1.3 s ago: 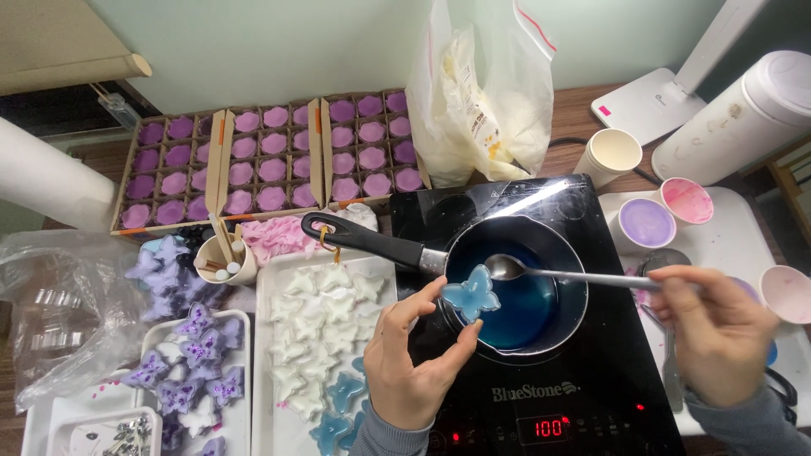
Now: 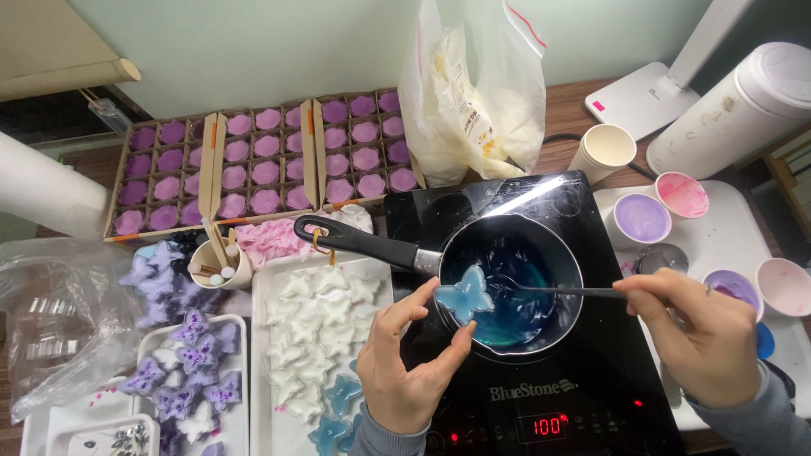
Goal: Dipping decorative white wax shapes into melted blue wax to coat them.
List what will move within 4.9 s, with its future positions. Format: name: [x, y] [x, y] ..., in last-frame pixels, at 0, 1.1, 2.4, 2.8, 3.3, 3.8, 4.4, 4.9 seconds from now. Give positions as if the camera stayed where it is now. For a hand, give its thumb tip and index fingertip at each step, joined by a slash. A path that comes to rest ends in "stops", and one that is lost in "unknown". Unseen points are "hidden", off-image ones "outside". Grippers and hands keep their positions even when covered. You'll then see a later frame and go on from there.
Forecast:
blue-coated wax butterfly: [465, 295] [464, 299] [469, 296] [464, 298] [449, 320] [405, 366] [338, 418] outside
long metal spoon: [580, 291] [590, 260] [601, 276] [580, 268] [551, 278] [532, 278] stops
left hand: [467, 326]/[418, 306] [467, 329]/[419, 308] [476, 324]/[432, 284] [469, 330]/[424, 293] [458, 355]/[405, 318] [414, 395]/[356, 383] [352, 445]/[288, 443] outside
right hand: [631, 295]/[624, 280] [702, 256]/[678, 259] [743, 271]/[721, 276] [654, 266]/[641, 256] [598, 292]/[599, 268] [469, 403]/[457, 338] [365, 443]/[339, 365] outside/[268, 406]

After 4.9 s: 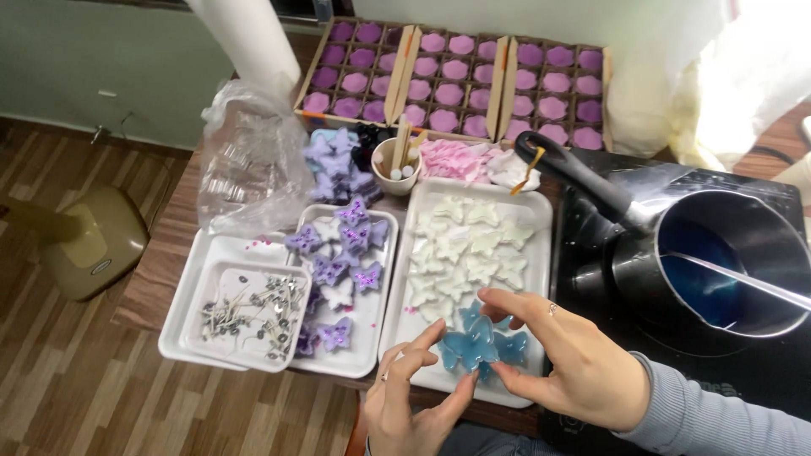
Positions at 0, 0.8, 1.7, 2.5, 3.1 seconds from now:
blue-coated wax butterfly: [471, 347] [418, 341] [414, 339] stops
left hand: [469, 371]/[430, 355] [418, 366]/[388, 338] [416, 361]/[392, 327] [414, 354]/[394, 320] [415, 354]/[396, 310]
right hand: [496, 370]/[485, 288] [438, 362]/[417, 304] [429, 357]/[410, 308] [430, 356]/[401, 304] [432, 355]/[401, 300]

